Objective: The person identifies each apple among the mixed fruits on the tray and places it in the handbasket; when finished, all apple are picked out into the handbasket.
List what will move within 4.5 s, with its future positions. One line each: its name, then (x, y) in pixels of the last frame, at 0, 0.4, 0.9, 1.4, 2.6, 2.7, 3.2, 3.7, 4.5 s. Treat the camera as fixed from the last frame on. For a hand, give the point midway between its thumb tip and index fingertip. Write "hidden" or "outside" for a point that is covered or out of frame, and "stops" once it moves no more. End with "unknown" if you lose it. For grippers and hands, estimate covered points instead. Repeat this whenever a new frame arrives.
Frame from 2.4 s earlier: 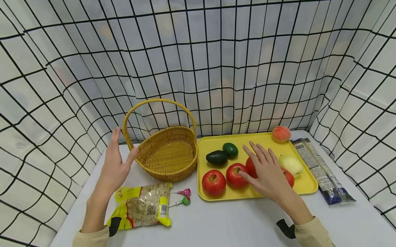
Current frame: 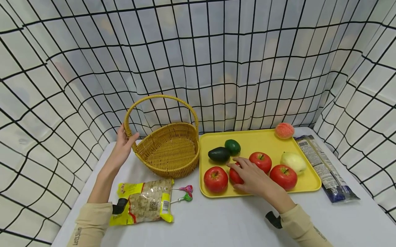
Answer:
red apple: (238, 175) (239, 175) (241, 171) (217, 153) (159, 146) (158, 146) (159, 151) stops
right hand: (222, 175) (224, 177) (226, 173) (201, 155) (144, 147) (142, 147) (144, 152) (142, 154) (148, 145)

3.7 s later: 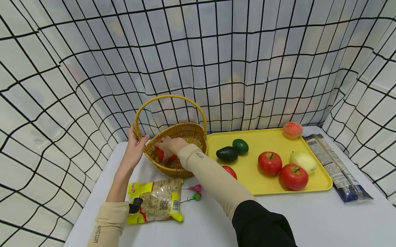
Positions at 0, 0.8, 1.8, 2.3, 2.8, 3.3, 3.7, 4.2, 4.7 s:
red apple: (270, 163) (270, 163) (270, 163) (268, 162) (268, 163) (268, 163) (267, 162) (256, 151) (219, 140)
right hand: (151, 154) (157, 145) (238, 150) (251, 160) (252, 162) (251, 162) (251, 162) (240, 151) (205, 141)

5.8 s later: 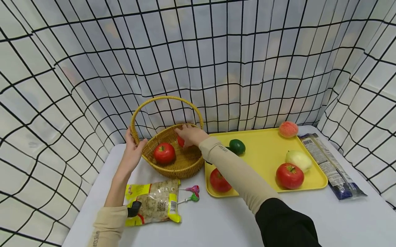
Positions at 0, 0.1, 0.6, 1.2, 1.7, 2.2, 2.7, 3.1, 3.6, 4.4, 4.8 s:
red apple: (290, 176) (290, 176) (290, 176) (290, 176) (290, 176) (290, 176) (290, 176) (291, 175) (288, 174) (253, 148) (230, 142)
right hand: (171, 139) (173, 141) (176, 143) (170, 141) (178, 143) (239, 157) (267, 172) (267, 175) (268, 175) (237, 151) (217, 144)

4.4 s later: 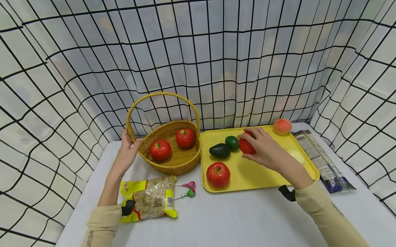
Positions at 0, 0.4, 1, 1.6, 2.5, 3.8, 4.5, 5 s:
red apple: (249, 143) (229, 137) (185, 137) (164, 128) (157, 133) hidden hidden (161, 142)
right hand: (233, 147) (213, 141) (173, 138) (150, 132) (145, 138) (144, 137) (141, 139) (175, 145)

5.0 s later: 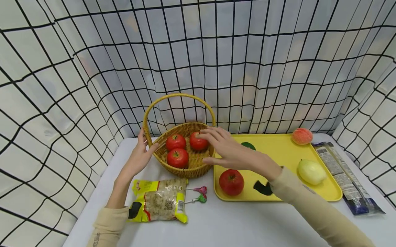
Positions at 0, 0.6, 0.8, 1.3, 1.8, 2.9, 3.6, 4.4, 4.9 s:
red apple: (231, 182) (231, 182) (231, 182) (237, 185) (236, 185) (247, 167) (199, 139) (188, 119) (195, 136)
right hand: (192, 148) (223, 179) (220, 183) (220, 186) (218, 187) (224, 165) (183, 139) (176, 119) (179, 131)

